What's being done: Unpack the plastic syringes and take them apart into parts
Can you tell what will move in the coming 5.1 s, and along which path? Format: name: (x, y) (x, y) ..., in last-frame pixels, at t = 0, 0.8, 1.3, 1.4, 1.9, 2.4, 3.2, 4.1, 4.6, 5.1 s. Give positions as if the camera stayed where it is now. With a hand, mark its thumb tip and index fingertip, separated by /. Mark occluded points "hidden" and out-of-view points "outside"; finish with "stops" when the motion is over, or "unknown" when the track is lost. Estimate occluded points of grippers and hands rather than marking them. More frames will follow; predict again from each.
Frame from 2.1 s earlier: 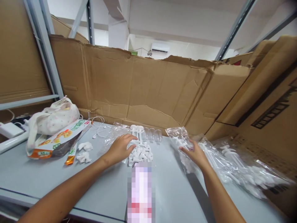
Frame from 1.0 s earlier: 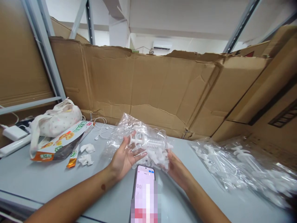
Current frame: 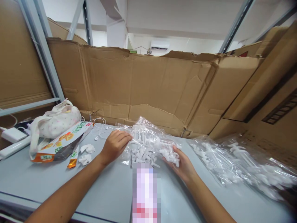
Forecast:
clear plastic bag: (152, 141) (153, 144) (152, 147) (153, 147) (151, 149) (147, 153) (163, 139) (162, 138) (158, 141) (157, 140)
clear syringe with white plunger: (162, 143) (162, 145) (162, 147) (162, 146) (161, 149) (154, 153) (135, 131) (118, 134) (116, 137) (114, 140)
bunch of small white nozzles: (170, 156) (169, 158) (167, 159) (168, 159) (166, 161) (163, 164) (177, 152) (174, 152) (172, 155) (170, 153)
left hand: (130, 140)/(133, 140) (135, 146)/(138, 136) (130, 138)/(129, 140) (128, 139)/(129, 139) (129, 141)/(134, 136) (135, 166)/(145, 151) (125, 138)/(128, 128) (126, 142)/(127, 136) (130, 138)/(131, 131) (133, 142)/(137, 136)
right hand: (172, 145)/(168, 146) (170, 148)/(165, 147) (169, 150)/(165, 145) (170, 149)/(166, 146) (170, 152)/(166, 148) (166, 158)/(159, 148) (179, 143)/(174, 138) (177, 143)/(172, 139) (174, 146)/(168, 141) (174, 144)/(167, 140)

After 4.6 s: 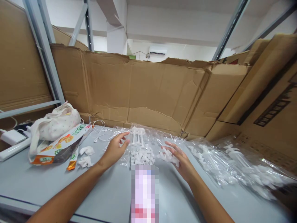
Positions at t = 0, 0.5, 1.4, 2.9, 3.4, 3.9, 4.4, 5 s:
clear plastic bag: (157, 142) (155, 142) (150, 155) (155, 134) (157, 143) (174, 138) (176, 137) (166, 140)
bunch of small white nozzles: (170, 156) (168, 155) (163, 162) (140, 147) (145, 151) (142, 151) (145, 154) hidden
left hand: (130, 140)/(130, 133) (132, 144)/(137, 138) (134, 155)/(142, 150) (131, 141)/(135, 139) (139, 144)/(144, 143) (136, 140)/(142, 140) (137, 140)/(144, 139) (141, 144)/(140, 135)
right hand: (172, 147)/(166, 143) (172, 146)/(165, 142) (172, 150)/(165, 141) (168, 152)/(160, 140) (165, 147)/(162, 140) (176, 144)/(174, 139) (186, 143)/(184, 138) (178, 146)/(173, 139)

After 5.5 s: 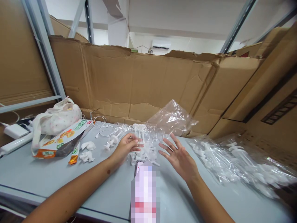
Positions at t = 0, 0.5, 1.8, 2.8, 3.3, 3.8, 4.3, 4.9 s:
clear plastic bag: (171, 121) (143, 127) (158, 121) (103, 118) (118, 141) (120, 143) (117, 140) (117, 140)
clear syringe with white plunger: (115, 138) (115, 138) (115, 138) (122, 126) (152, 127) (169, 134) (159, 137) (160, 147)
left hand: (141, 141)/(136, 140) (150, 157)/(144, 150) (140, 150)/(140, 128) (95, 133)/(92, 123) (110, 144)/(114, 137) (113, 144)/(116, 140) (148, 146)/(144, 140) (150, 146)/(145, 160)
right hand: (182, 146)/(170, 135) (159, 149)/(156, 148) (160, 149)/(153, 151) (120, 135)/(114, 132) (156, 132)/(151, 124) (168, 139)/(170, 127) (170, 137)/(168, 135) (165, 144)/(160, 142)

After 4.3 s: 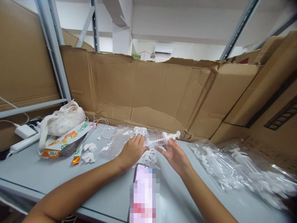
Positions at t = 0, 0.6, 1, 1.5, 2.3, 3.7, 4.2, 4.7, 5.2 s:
clear syringe with white plunger: (159, 140) (159, 149) (157, 149) (157, 150) (158, 150) (162, 149) (163, 148) (162, 148) (154, 168)
left hand: (148, 149)/(145, 143) (149, 148)/(145, 162) (149, 156)/(143, 156) (148, 159)/(143, 154) (146, 151)/(142, 159) (142, 145)/(140, 159) (137, 149)/(137, 148) (141, 143)/(141, 142) (150, 161)/(155, 148)
right hand: (169, 140)/(167, 138) (165, 147)/(160, 145) (164, 148)/(162, 148) (164, 149)/(162, 149) (165, 149)/(163, 149) (166, 148)/(164, 147) (168, 147)/(167, 148) (167, 147)/(166, 147) (161, 156)/(145, 165)

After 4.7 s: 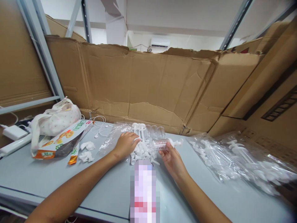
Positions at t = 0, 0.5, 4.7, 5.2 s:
clear syringe with white plunger: (162, 144) (155, 166) hidden hidden
clear plastic bag: (212, 157) (212, 157) (214, 154) (218, 150)
clear syringe with white plunger: hidden hidden (214, 154) (218, 150)
left hand: (139, 140)/(140, 139) (150, 159)/(155, 144) unknown
right hand: (166, 142)/(165, 143) (162, 152)/(145, 162) (217, 153)/(229, 157) (217, 146)/(225, 150)

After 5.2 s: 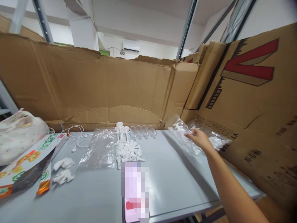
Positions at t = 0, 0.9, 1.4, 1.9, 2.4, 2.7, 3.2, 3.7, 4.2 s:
clear plastic bag: (185, 136) (145, 150) (141, 154) (140, 160) (138, 163) (137, 162) (133, 147) (138, 136) (149, 126)
clear syringe with white plunger: (185, 136) (154, 156) (152, 158) (152, 165) (150, 167) (148, 166) (138, 146) (124, 135) (113, 121)
right hand: (184, 134)/(189, 135) (153, 148)/(158, 145) (150, 149)/(156, 147) (149, 158)/(152, 154) (149, 160)/(151, 155) (149, 156)/(150, 152) (153, 140)/(146, 136) (158, 134)/(154, 131) (165, 130)/(163, 127)

